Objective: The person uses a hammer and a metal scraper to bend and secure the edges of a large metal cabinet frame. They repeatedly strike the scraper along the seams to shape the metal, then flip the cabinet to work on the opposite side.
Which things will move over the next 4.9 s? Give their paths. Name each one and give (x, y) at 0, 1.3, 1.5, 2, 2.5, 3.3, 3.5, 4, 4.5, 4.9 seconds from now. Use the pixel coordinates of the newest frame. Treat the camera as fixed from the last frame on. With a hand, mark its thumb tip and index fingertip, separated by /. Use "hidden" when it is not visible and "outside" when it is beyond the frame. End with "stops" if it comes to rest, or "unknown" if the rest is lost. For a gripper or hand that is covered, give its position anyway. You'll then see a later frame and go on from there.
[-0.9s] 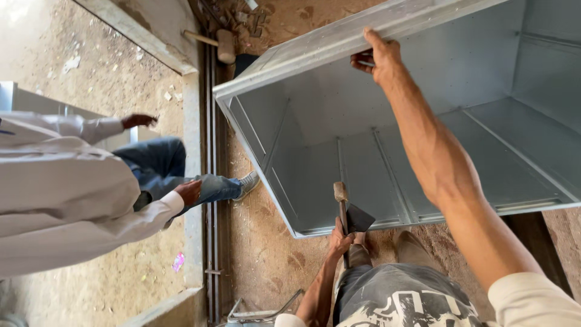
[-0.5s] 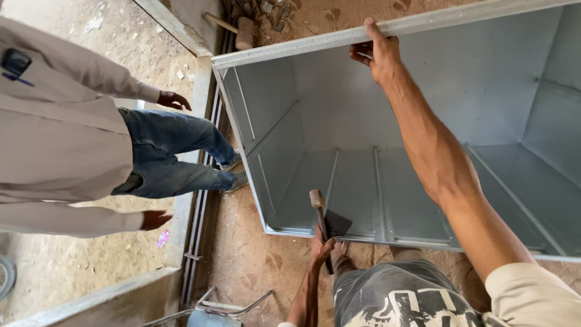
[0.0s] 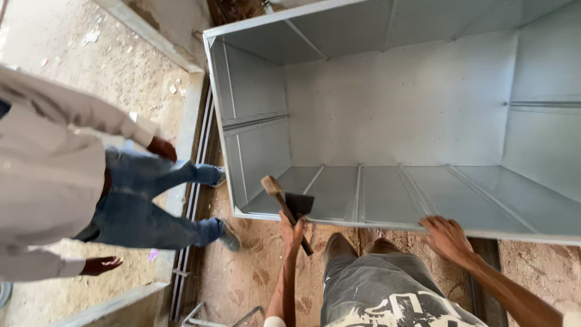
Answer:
large metal cabinet: (399, 118) (399, 56) (413, 55) (419, 117) (401, 169) (430, 260) (420, 301) outside outside outside
hammer with dark handle: (283, 205) (283, 126) (283, 123) (273, 161) (275, 203) (274, 254) (268, 292) outside outside outside
flat metal scraper: (300, 205) (299, 127) (298, 122) (290, 159) (293, 202) (290, 250) (285, 289) outside outside outside
left hand: (301, 217)/(292, 211) (306, 136)/(292, 133) (306, 133)/(292, 127) (298, 172)/(286, 165) (299, 218)/(288, 207) (300, 264)/(284, 252) (294, 308)/(281, 294) outside outside outside
right hand: (415, 240)/(419, 217) (395, 157)/(409, 151) (392, 146)/(408, 145) (393, 186)/(417, 188) (397, 241)/(415, 236) (394, 283)/(418, 279) outside/(418, 326) outside outside (332, 287)/(361, 257)

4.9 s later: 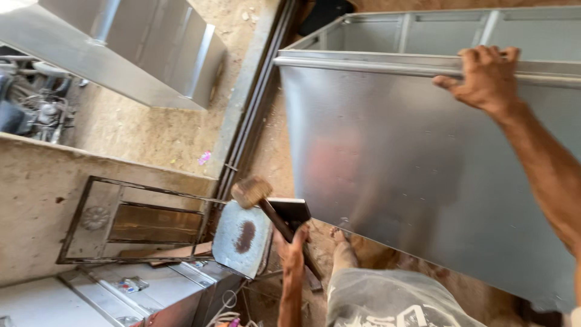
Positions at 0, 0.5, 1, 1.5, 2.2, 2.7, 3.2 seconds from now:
large metal cabinet: (431, 145) (364, 115) (368, 65) (371, 26) (402, 6) outside outside
hammer with dark handle: (271, 213) (234, 192) (230, 168) (235, 79) (257, 4) outside outside
flat metal scraper: (290, 213) (248, 190) (244, 173) (246, 84) (266, 8) (302, 5) outside
left hand: (304, 224)/(287, 212) (254, 202)/(249, 197) (244, 183)/(240, 178) (244, 89)/(241, 88) (261, 14)/(260, 16) (296, 5)/(296, 9) outside
right hand: (429, 81)/(463, 56) (367, 33)/(384, 4) unknown

